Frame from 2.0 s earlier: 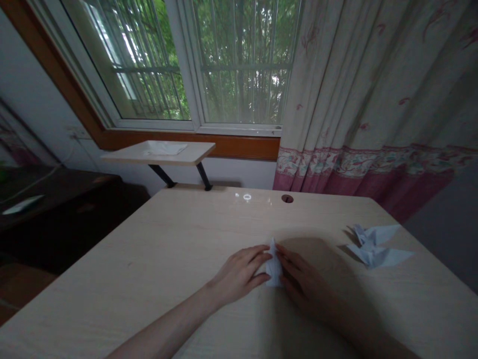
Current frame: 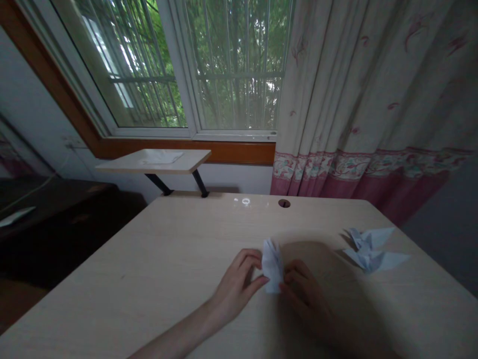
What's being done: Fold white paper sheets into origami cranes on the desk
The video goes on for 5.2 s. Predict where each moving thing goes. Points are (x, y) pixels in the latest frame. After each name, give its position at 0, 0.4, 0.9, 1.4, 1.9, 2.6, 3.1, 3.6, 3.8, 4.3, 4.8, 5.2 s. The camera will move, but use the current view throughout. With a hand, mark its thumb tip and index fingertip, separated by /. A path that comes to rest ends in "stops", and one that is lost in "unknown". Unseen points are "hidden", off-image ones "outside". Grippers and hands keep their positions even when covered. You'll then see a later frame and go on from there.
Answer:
white paper origami crane: (272, 266) (272, 268) (270, 271) (271, 273) (272, 275) (273, 274) (272, 271) (274, 269) (274, 272) (273, 287) stops
left hand: (268, 279)/(264, 271) (267, 285)/(265, 257) (271, 283)/(266, 289) (274, 285)/(267, 292) (274, 288)/(265, 293) (273, 286)/(269, 291) (271, 282)/(273, 282) (272, 283)/(270, 277) (271, 282)/(268, 262) (273, 280)/(265, 287) (270, 284)/(264, 278) (274, 289)/(273, 290)
right hand: (286, 283)/(285, 292) (287, 284)/(283, 292) (285, 277)/(276, 279) (289, 282)/(278, 279) (284, 303)/(275, 289) (281, 295)/(280, 292) (286, 287)/(284, 292) (282, 287)/(283, 291) (281, 289)/(279, 288) (282, 287)/(277, 296) (281, 299)/(274, 303) (281, 301)/(270, 300)

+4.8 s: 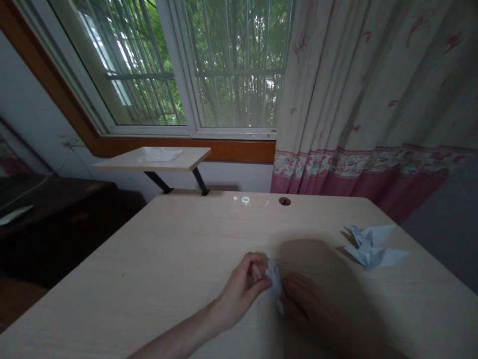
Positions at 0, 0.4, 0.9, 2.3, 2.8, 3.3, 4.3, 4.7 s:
white paper origami crane: (275, 285) (277, 284) (274, 283) (274, 283) (277, 289) (274, 287) (272, 258) (270, 259)
left hand: (271, 281)/(265, 275) (275, 286)/(274, 286) (271, 276)/(269, 287) (267, 293)/(269, 291) (273, 279)/(273, 294) (268, 272)/(265, 295) (250, 245)/(250, 256) (251, 250)/(253, 261)
right hand: (282, 296)/(274, 299) (282, 298)/(271, 296) (283, 286)/(277, 292) (284, 278)/(282, 286) (284, 288)/(282, 291) (286, 273)/(282, 284) (297, 256)/(297, 267) (294, 258)/(289, 257)

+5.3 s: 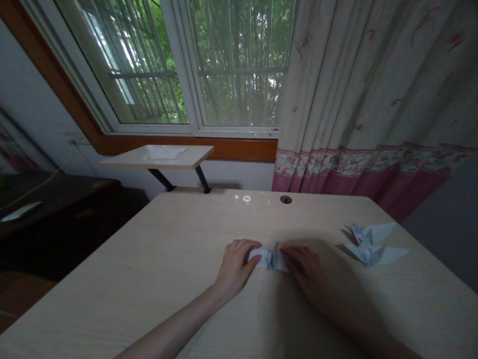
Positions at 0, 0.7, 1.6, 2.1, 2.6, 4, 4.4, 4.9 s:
white paper origami crane: (270, 259) (270, 259) (271, 262) (268, 257) (274, 269) (274, 270) (274, 268) (274, 273)
left hand: (261, 255)/(262, 249) (261, 257)/(266, 253) (264, 267)/(268, 264) (259, 256)/(263, 262) (266, 264)/(267, 270) (257, 271)/(261, 255) (258, 270)/(262, 254) (261, 271)/(263, 259)
right hand: (292, 260)/(281, 253) (289, 270)/(278, 257) (287, 273)/(275, 259) (308, 256)/(286, 265) (287, 268)/(287, 275) (289, 269)/(288, 277) stops

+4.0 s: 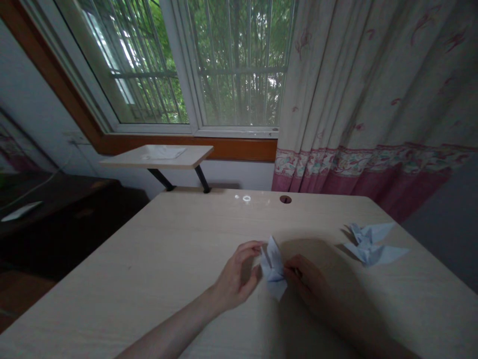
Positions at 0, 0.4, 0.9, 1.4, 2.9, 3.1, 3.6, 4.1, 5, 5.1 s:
white paper origami crane: (273, 269) (273, 268) (274, 272) (273, 272) (275, 272) (288, 250) (346, 266) (371, 275) (366, 272) (367, 272)
left hand: (256, 270)/(260, 254) (257, 269)/(261, 254) (261, 270)/(263, 259) (262, 275)/(266, 270) (270, 265)/(273, 254) (275, 262)/(268, 230) (315, 277)/(316, 246) (342, 272)/(342, 252) unknown

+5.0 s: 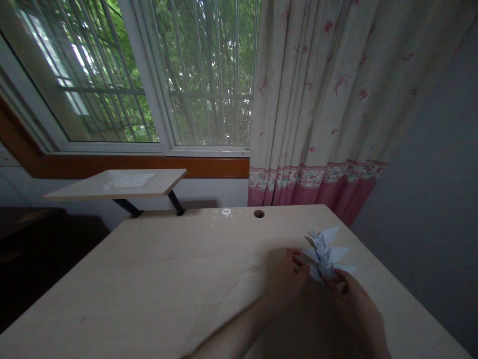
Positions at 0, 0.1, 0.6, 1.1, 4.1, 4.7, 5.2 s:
white paper origami crane: (327, 271) (327, 271) (326, 272) (329, 276) (271, 318) (266, 349) outside
right hand: (328, 277)/(333, 274) (328, 275)/(333, 271) (323, 267)/(326, 252) (267, 321)/(262, 294) unknown

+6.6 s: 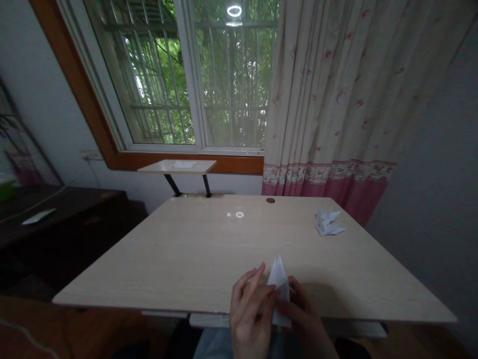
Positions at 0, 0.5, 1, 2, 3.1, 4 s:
white paper origami crane: (279, 291) (288, 294) (297, 297) (281, 294) outside (296, 346)

